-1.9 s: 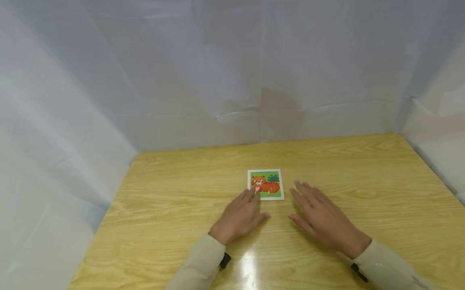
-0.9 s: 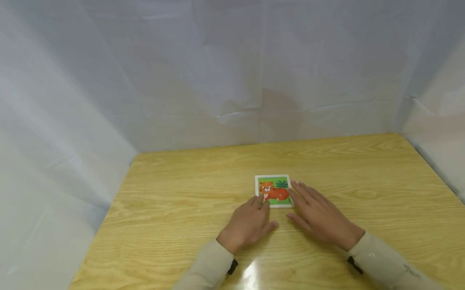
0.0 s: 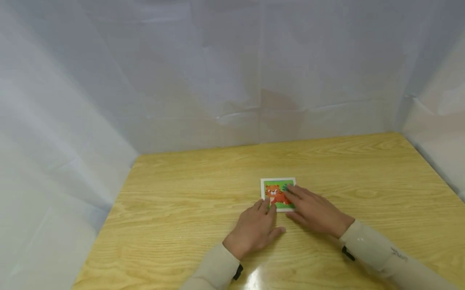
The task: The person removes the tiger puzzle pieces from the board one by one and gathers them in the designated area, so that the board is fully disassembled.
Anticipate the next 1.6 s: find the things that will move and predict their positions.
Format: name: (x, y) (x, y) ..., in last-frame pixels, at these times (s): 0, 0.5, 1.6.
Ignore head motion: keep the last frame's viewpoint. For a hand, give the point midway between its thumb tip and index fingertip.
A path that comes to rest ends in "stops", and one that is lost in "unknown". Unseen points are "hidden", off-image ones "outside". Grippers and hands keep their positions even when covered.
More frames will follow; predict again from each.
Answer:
left hand: (271, 213) (270, 211) (256, 184)

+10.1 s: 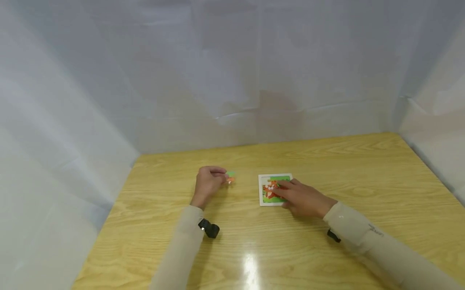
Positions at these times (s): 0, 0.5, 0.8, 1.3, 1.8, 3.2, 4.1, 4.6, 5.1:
puzzle piece with tiger ear: (231, 177) (221, 180) stops
left hand: (222, 174) (212, 177) (212, 179) (211, 179) (211, 178) (258, 186) stops

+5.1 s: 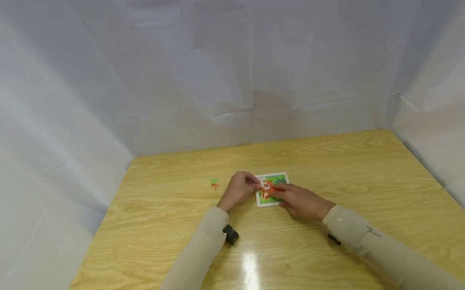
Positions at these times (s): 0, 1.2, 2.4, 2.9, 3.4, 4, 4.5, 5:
puzzle piece with tiger muzzle: (264, 188) (244, 184) (214, 191) (211, 196) (214, 195) (215, 194) stops
left hand: (253, 184) (233, 179) (203, 186) (202, 190) (204, 189) (206, 189) (207, 189) (216, 186)

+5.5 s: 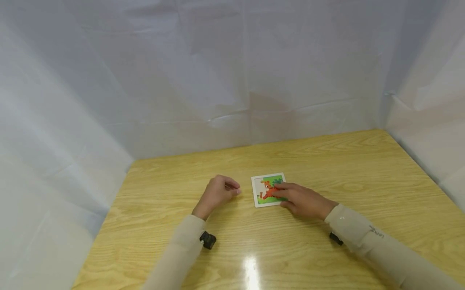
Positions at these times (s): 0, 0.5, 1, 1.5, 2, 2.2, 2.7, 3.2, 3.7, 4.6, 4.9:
puzzle piece with tiger chest and grass: (262, 199) (262, 199) (262, 198) (261, 198) (261, 199) (260, 198) (261, 199) (259, 198) (255, 197) (226, 198) (219, 201)
left hand: (234, 188) (250, 193) (252, 196) (251, 197) (250, 196) (250, 196) (251, 195) (250, 193) (245, 192) (217, 193) (210, 196)

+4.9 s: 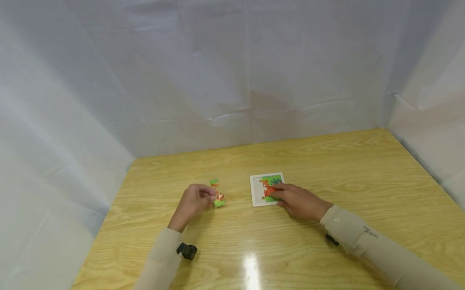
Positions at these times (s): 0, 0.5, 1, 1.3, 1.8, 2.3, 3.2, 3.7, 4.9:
left hand: (210, 195) (205, 199) (205, 202) (205, 202) (205, 202) (207, 202) (231, 189) (248, 180) (257, 182)

